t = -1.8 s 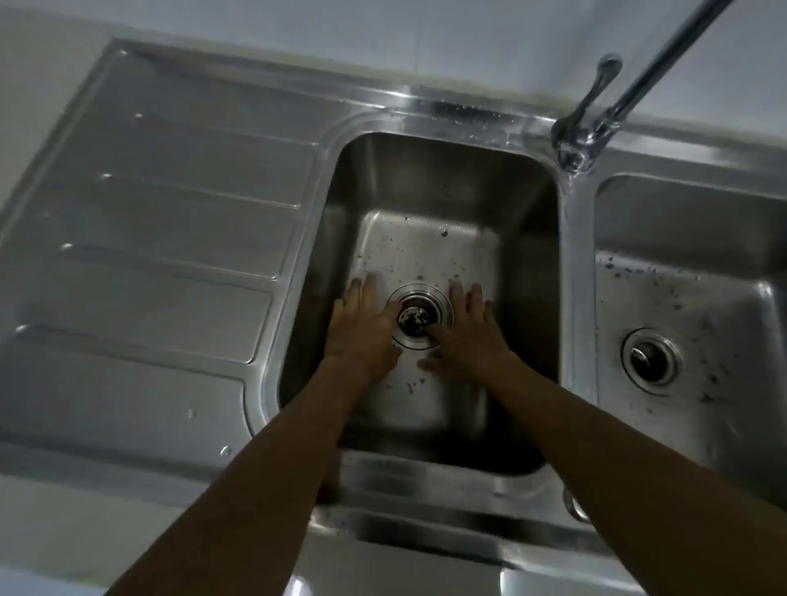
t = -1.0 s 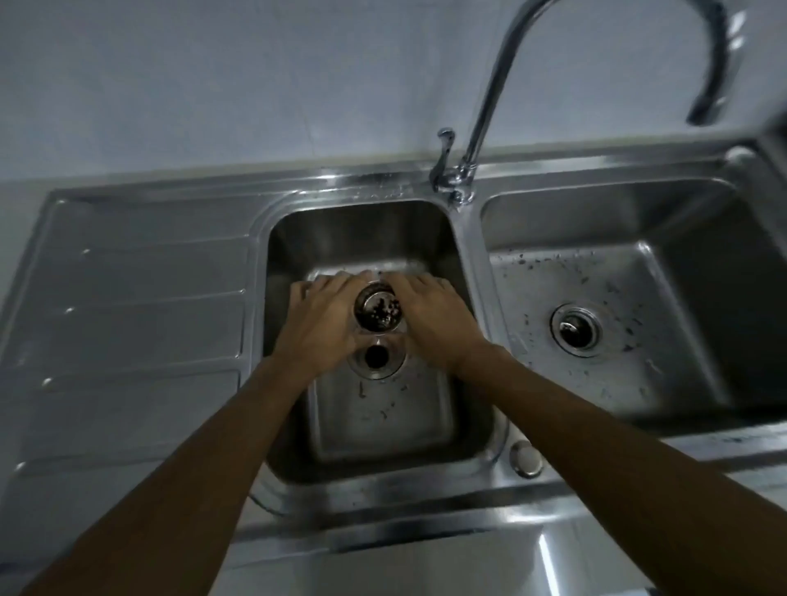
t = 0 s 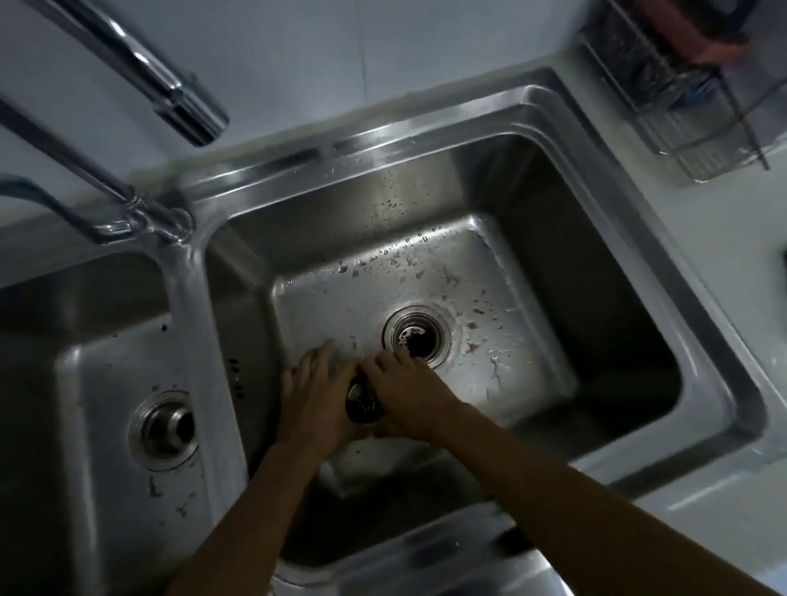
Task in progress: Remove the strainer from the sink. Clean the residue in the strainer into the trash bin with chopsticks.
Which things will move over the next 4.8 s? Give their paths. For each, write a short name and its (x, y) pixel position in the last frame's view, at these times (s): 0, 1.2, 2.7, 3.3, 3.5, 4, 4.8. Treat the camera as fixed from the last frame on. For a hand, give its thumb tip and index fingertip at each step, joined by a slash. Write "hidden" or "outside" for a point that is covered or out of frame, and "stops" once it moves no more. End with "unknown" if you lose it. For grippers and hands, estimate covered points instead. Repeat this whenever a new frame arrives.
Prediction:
perforated steel sink strainer cup: (363, 398) (364, 404) (364, 404) (377, 403) (464, 371) outside (645, 539)
perforated steel sink strainer cup: (417, 337) (443, 371) (451, 375) (451, 375) (451, 375) (451, 375) hidden
red chopstick: (744, 119) (744, 119) (577, 275) (482, 370) (615, 358) outside (674, 578)
left hand: (381, 424)/(357, 352) (455, 398)/(435, 340) (450, 383)/(424, 299) (382, 433)/(373, 366) (471, 421)/(461, 336) outside (635, 558)/(650, 520)
right hand: (373, 431)/(366, 363) (453, 399)/(443, 340) (591, 282)/(593, 276) (474, 368)/(462, 343) (689, 357)/(651, 317) outside (669, 572)/(664, 563)

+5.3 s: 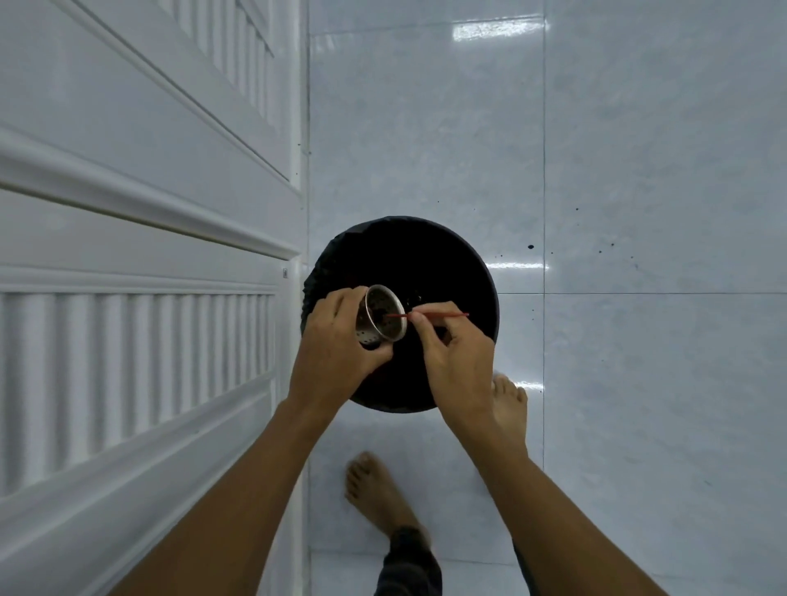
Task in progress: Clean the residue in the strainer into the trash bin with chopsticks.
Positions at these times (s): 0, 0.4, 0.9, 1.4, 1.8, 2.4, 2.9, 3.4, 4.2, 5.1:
perforated steel sink strainer cup: (381, 315) (380, 316) (379, 319) (380, 316) (377, 312) (375, 335) (372, 337) (380, 336) (196, 84) hidden
red chopstick: (427, 316) (424, 321) (438, 320) (430, 312) (439, 316) (435, 331) (435, 319) (440, 323) outside hidden
left hand: (388, 345)/(362, 292) (397, 339)/(365, 289) (392, 342)/(364, 290) (394, 343)/(373, 294) (393, 339)/(376, 290) (385, 359)/(369, 311) (383, 353)/(364, 313) (392, 349)/(369, 314) (337, 183)/(124, 25) unknown
right hand: (419, 314)/(415, 311) (411, 324)/(407, 319) (433, 319)/(431, 316) (413, 315)/(408, 314) (419, 320)/(419, 316) (420, 330)/(416, 332) (425, 319)/(424, 319) (426, 328)/(424, 326) outside unknown

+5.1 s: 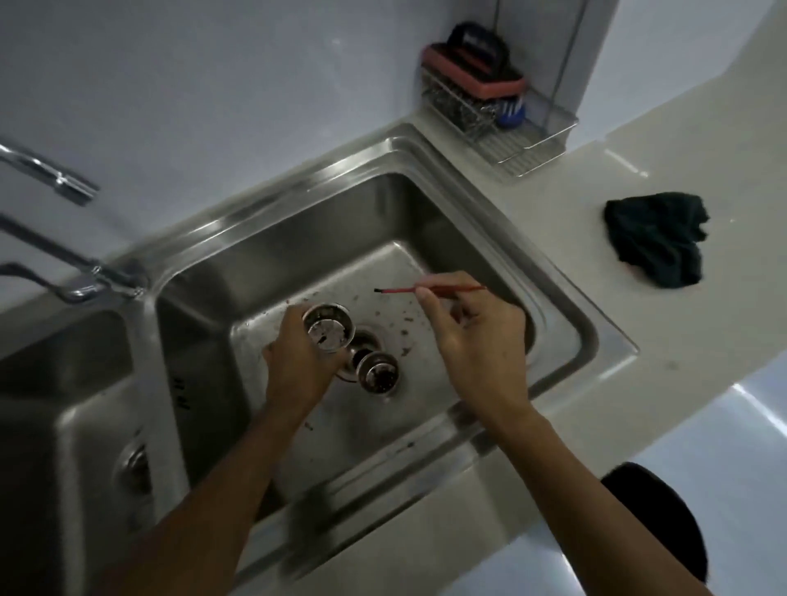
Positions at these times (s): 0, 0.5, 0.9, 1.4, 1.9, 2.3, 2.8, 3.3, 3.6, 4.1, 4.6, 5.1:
perforated steel sink strainer cup: (327, 329) (320, 349) (315, 347) (315, 347) (315, 347) hidden hidden hidden hidden hidden hidden hidden
perforated steel sink strainer cup: (378, 372) (378, 372) (378, 372) (406, 318) outside (700, 560) (639, 550) (632, 544) (627, 540) (613, 536) (606, 532) (604, 533)
red chopstick: (429, 289) (359, 296) (374, 284) (483, 273) outside outside (668, 584) (667, 579) (653, 576) (632, 573) (639, 571) (632, 563)
left hand: (354, 351)/(322, 312) (334, 370)/(314, 338) (375, 407)/(373, 342) (412, 351)/(401, 288) outside (692, 586)/(704, 539) (637, 569)/(649, 530) (625, 557)/(641, 521) (623, 555)/(636, 517) (610, 556)/(615, 512) (600, 547)/(607, 506) (600, 551)/(600, 511)
right hand: (424, 289)/(421, 281) (354, 293)/(354, 293) (367, 281)/(369, 279) (472, 268)/(466, 261) outside outside/(738, 590) (662, 576)/(658, 568) (665, 575)/(662, 569) (653, 574)/(650, 567) (630, 567)/(629, 561) (642, 572)/(638, 567) (629, 557)/(626, 553)

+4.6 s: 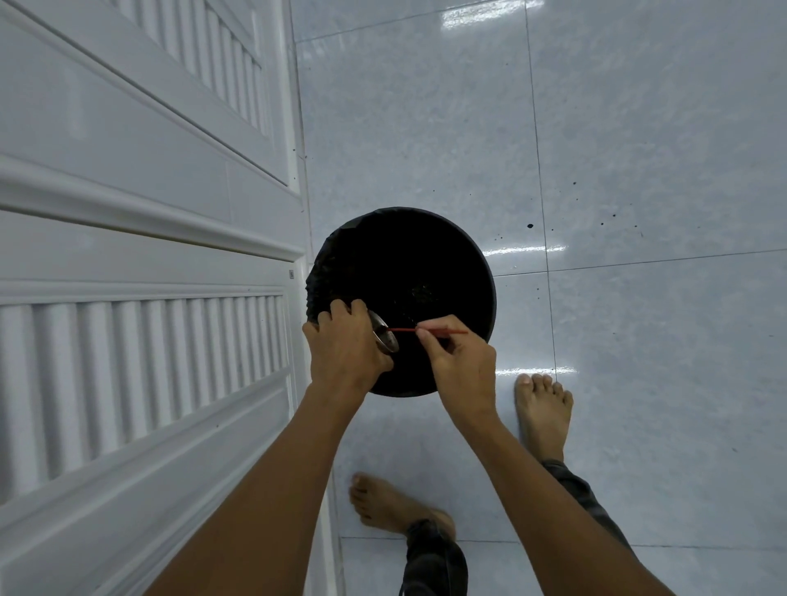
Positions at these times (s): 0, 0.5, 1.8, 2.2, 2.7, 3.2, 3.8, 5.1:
perforated steel sink strainer cup: (380, 332) (380, 335) (366, 336) (371, 338) (381, 329) (369, 318) (362, 325) hidden
red chopstick: (425, 331) (417, 331) (421, 318) (417, 323) (426, 315) (398, 322) (395, 325) hidden
left hand: (389, 354)/(358, 309) (392, 358)/(360, 320) (381, 362)/(352, 322) (388, 359)/(361, 330) (397, 352)/(375, 313) (381, 347)/(358, 294) (373, 349)/(349, 301) unknown
right hand: (425, 330)/(425, 326) (407, 332)/(405, 329) (420, 318)/(419, 315) (409, 326)/(406, 324) (422, 314)/(420, 310) (387, 327)/(386, 320) (384, 331)/(381, 326) unknown

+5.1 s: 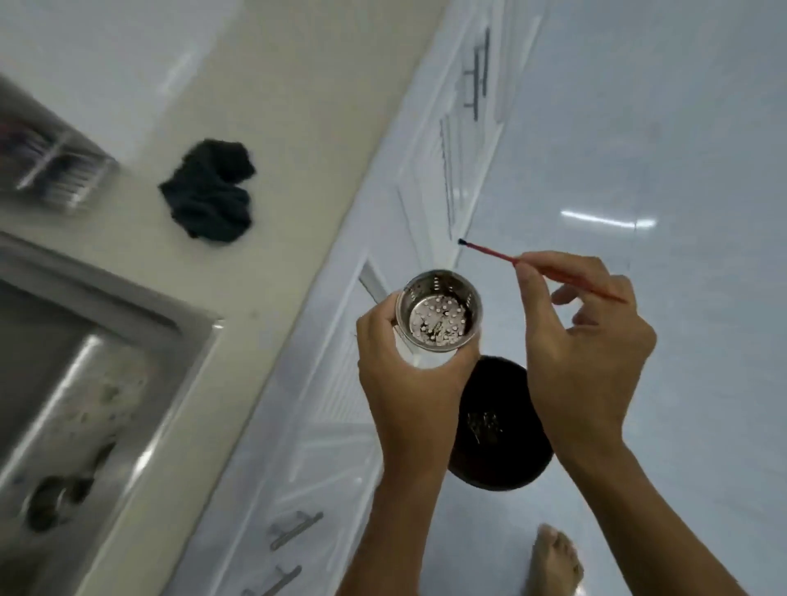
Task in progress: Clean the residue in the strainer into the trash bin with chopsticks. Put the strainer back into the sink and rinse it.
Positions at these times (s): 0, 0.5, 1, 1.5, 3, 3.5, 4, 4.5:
perforated steel sink strainer cup: (49, 504) (49, 504) (49, 504) (49, 504) (49, 504) (49, 504) (49, 504) (25, 513)
perforated steel sink strainer cup: (438, 312) outside (93, 455) stops
red chopstick: (541, 270) outside outside outside hidden hidden hidden hidden
left hand: (480, 333)/(414, 298) outside (90, 470)/(51, 441) (98, 458)/(59, 434) outside outside outside outside
right hand: (529, 272)/(528, 260) outside outside outside outside outside outside outside

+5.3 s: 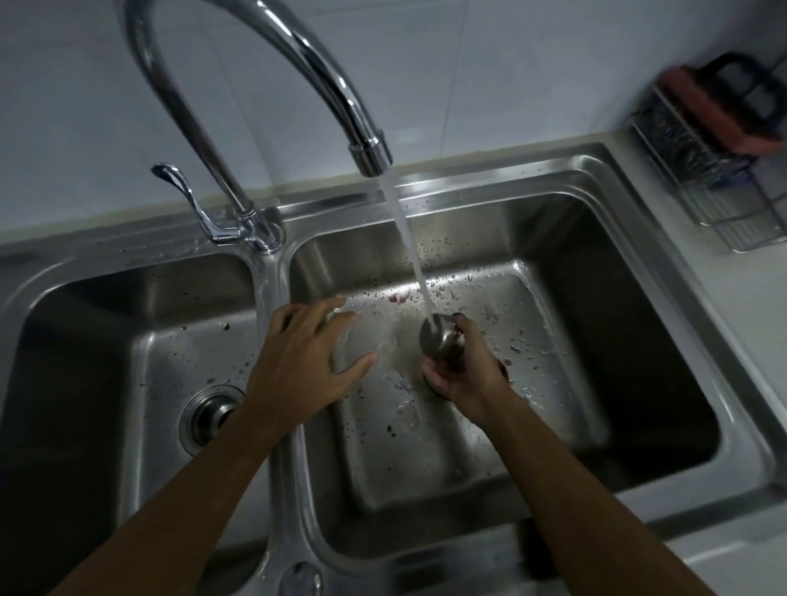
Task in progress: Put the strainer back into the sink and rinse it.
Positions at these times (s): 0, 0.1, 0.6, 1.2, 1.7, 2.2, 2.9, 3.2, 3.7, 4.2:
perforated steel sink strainer cup: (440, 337) (444, 335) (429, 346) (422, 377) (424, 434) (442, 454) stops
perforated steel sink strainer cup: (502, 370) (502, 370) (502, 370) (502, 370) (502, 370) (478, 380) (443, 350) (448, 351) (452, 351) (440, 363)
left hand: (373, 357)/(352, 316) (373, 358)/(351, 316) (367, 356)/(345, 310) (366, 354)/(346, 308) (366, 351)/(343, 299) (363, 350)/(345, 298) (360, 350)/(342, 299) (360, 349)/(343, 299) (357, 349)/(344, 305) (356, 349)/(344, 305)
right hand: (452, 318)/(430, 333) (456, 321)/(423, 335) (413, 346)/(429, 337) (400, 397)/(427, 353) (421, 460)/(431, 418) (466, 409)/(472, 349) (424, 366)/(447, 327) (425, 352)/(445, 338) (460, 325)/(435, 358) (429, 393)/(433, 338)

